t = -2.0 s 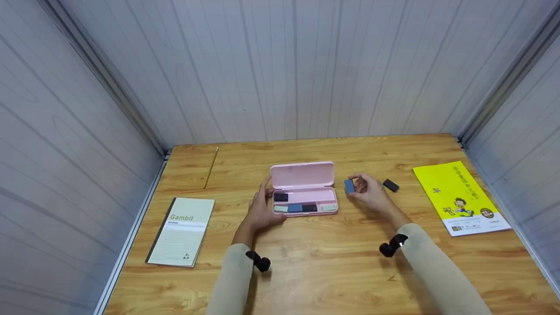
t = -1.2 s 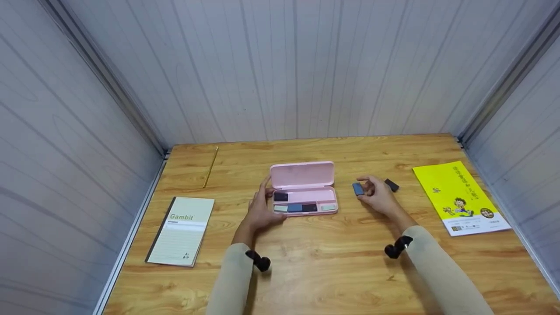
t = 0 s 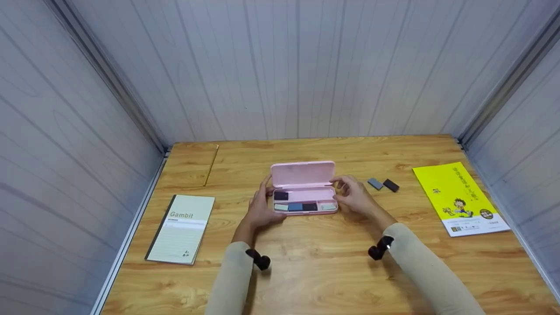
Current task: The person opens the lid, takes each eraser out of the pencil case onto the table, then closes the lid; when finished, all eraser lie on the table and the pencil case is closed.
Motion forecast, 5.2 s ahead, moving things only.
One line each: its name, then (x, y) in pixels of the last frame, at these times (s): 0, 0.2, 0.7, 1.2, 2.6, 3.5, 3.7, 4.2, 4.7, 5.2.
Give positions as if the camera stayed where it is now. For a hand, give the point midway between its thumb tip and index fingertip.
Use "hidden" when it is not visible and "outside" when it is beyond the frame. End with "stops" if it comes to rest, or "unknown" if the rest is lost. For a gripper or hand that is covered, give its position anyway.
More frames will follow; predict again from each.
black eraser: (281, 196) (281, 196) (281, 196) (281, 196) (282, 198) (282, 199) (282, 199) (287, 197) (290, 188) (291, 190)
right hand: (329, 188) (320, 188) (299, 188) (285, 190) (278, 199) (276, 201) (276, 202) (283, 197) (288, 189) (289, 190)

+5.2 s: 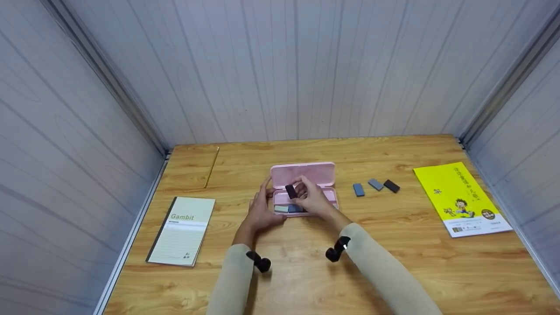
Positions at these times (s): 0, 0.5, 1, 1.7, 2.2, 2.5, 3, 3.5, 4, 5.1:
black eraser: (291, 192) (295, 193) (310, 189) (337, 183) (356, 184) (366, 187) (371, 194) stops
right hand: (289, 192) (293, 193) (309, 188) (335, 183) (354, 184) (364, 186) (369, 192) (369, 193) (368, 191) (329, 202)

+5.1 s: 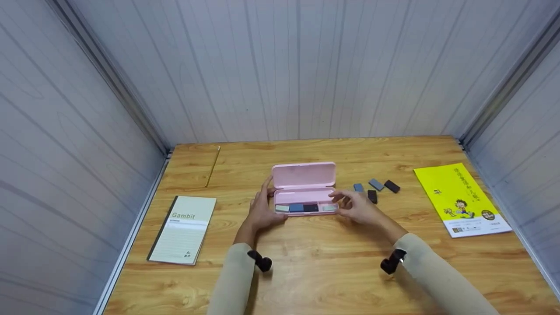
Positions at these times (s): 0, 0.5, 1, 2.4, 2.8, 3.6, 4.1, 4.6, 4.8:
white eraser: (329, 208) (329, 208) (327, 209) (338, 199) (353, 194) (381, 194) (386, 200) stops
right hand: (330, 202) (324, 209) (322, 212) (333, 196) (349, 191) (378, 191) (383, 197) stops

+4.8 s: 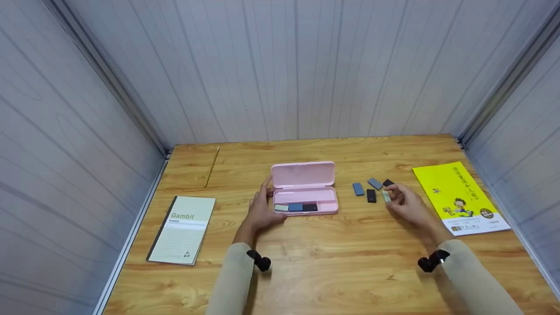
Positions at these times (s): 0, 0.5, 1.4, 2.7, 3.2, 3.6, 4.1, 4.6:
right hand: (382, 195) (371, 193) (329, 195) (307, 205) (305, 206) (303, 207) (301, 210) (306, 206)

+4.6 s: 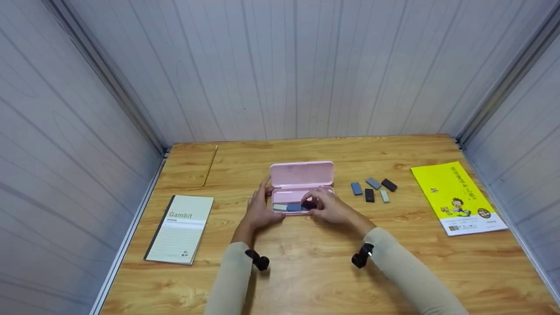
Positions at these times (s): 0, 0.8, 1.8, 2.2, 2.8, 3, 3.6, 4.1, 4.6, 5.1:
black eraser: (309, 205) (310, 199) (354, 194) (379, 195) (394, 199) stops
right hand: (304, 205) (308, 197) (352, 192) (377, 192) (393, 195) (392, 195) (388, 191) (371, 190) (347, 191) (322, 193)

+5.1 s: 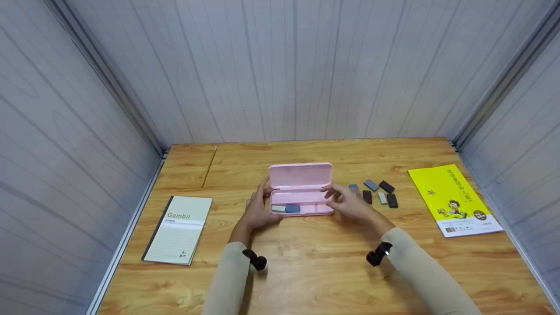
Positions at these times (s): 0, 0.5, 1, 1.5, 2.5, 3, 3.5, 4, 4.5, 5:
blue eraser: (292, 209) (292, 209) (292, 209) (292, 209) (294, 209) (295, 207) (300, 205) (299, 201) (305, 198) (320, 196)
right hand: (321, 195) (301, 200) (295, 204) (294, 207) (287, 210) (292, 206) (294, 205) (294, 202) (300, 198) (315, 196)

